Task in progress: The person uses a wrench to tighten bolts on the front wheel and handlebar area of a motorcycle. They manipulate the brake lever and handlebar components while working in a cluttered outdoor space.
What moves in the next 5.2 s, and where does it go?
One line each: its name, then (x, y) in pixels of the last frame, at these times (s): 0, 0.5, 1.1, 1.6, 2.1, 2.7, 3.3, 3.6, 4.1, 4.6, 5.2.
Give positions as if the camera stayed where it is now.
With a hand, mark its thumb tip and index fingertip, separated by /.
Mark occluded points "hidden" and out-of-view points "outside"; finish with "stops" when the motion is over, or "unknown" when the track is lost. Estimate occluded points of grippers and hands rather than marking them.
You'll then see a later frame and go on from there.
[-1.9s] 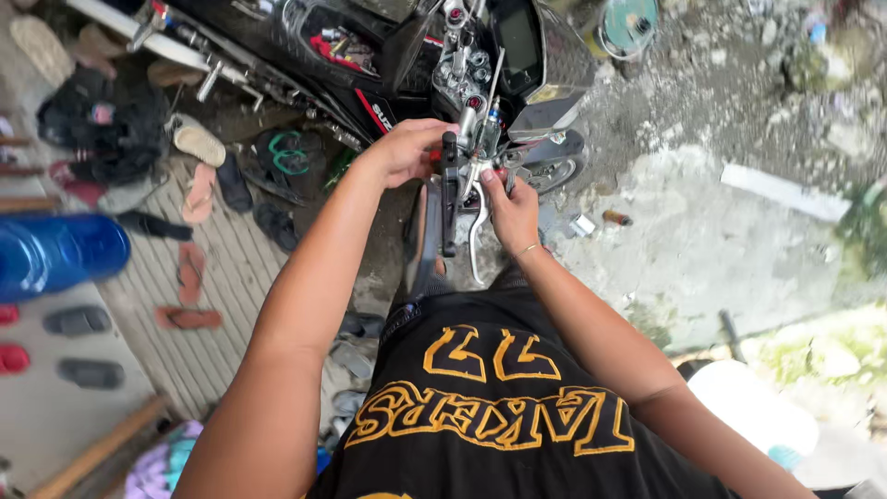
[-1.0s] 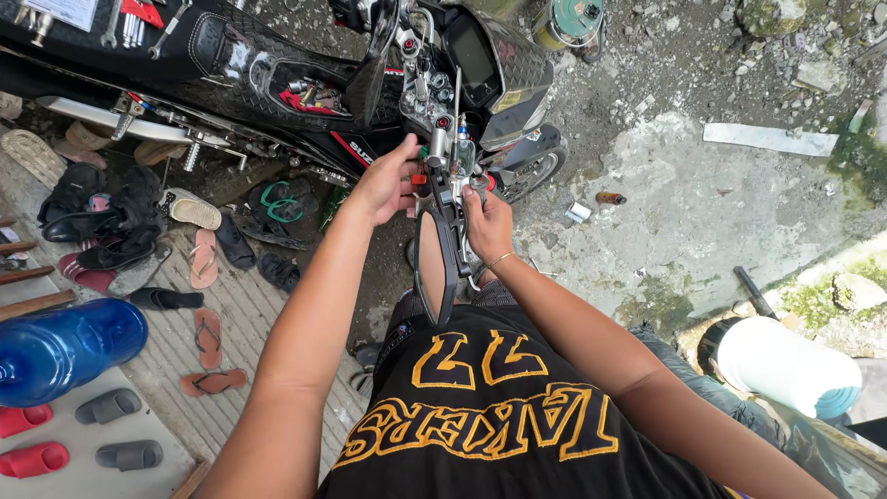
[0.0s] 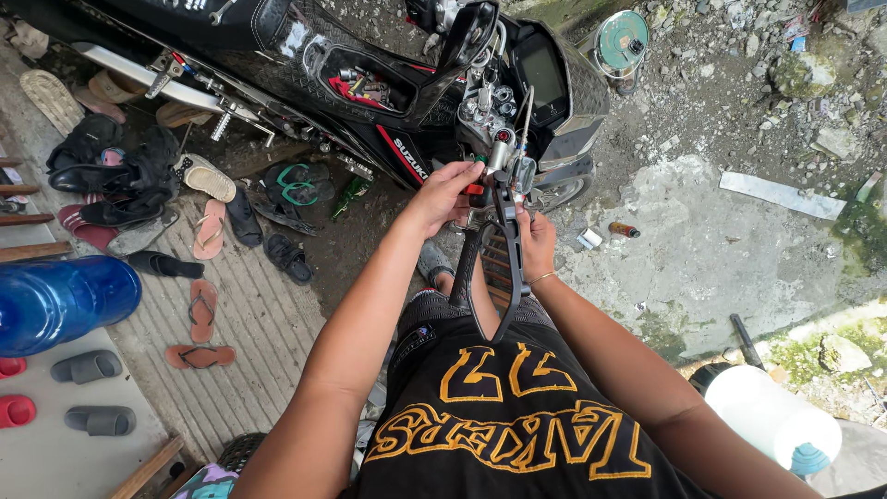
brake lever and side mirror assembly: (506, 212) (508, 208) (491, 202) (480, 213) (470, 225) (464, 216) (448, 210) (441, 202) (483, 206) (479, 202) (458, 213)
motorcycle handlebar: (503, 137) (505, 132) (478, 136) (466, 142) (463, 151) (459, 148) (457, 139) (455, 130) (471, 142) (469, 138) (459, 132)
left hand: (475, 168)/(479, 171) (483, 165)/(483, 157) (455, 177)/(454, 169) (446, 172)/(441, 161) (458, 184)/(465, 176) (460, 182)/(462, 176) (457, 167)/(457, 167) (449, 155)/(452, 161) (456, 216)/(459, 160) (463, 236)/(452, 156) (462, 233)/(450, 154)
right hand: (520, 208)/(517, 229) (526, 210)/(515, 227) (477, 222)/(481, 218) (496, 217)/(490, 232) (487, 217)/(474, 235) (481, 212)/(469, 229) (475, 198)/(468, 224) (475, 190)/(468, 216) (496, 200)/(488, 220) (500, 204)/(488, 218) (475, 270)/(470, 284)

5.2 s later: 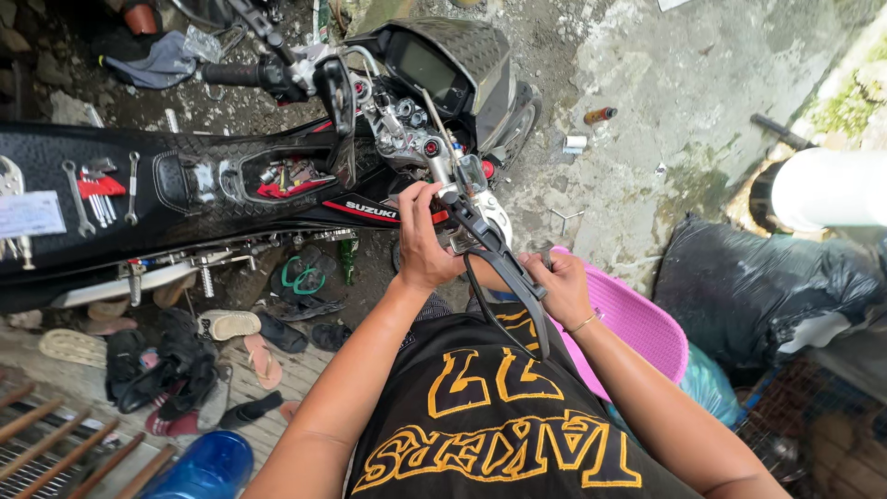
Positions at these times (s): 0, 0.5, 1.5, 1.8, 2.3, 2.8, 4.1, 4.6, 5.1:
small open-end wrench: (546, 259) (535, 253) (529, 300) (523, 279) (546, 289) (558, 299) (558, 299) hidden hidden
Y-shaped socket wrench: (565, 219) (565, 219) (565, 219) (565, 219) (565, 219) (606, 190) (469, 387) (463, 313) (464, 278)
brake lever and side mirror assembly: (475, 225) (462, 226) (509, 238) stops
motorcycle handlebar: (432, 148) (427, 153) (300, 137) hidden hidden hidden (461, 184) stops
left hand: (490, 245)/(435, 182) (487, 246)/(442, 189) (399, 278)/(363, 249) (451, 295)/(443, 277) (516, 190)/(515, 183) (522, 186)/(521, 184) (419, 302)/(429, 290) (424, 241)/(422, 244) (421, 233)/(418, 238)
right hand: (525, 258)/(527, 272) (529, 255)/(522, 264) (547, 309)/(549, 309) (547, 284)/(547, 284) (580, 289)/(591, 281) (586, 301)/(594, 293) (434, 304)/(426, 312) (437, 248)/(427, 257) (440, 244)/(429, 255)

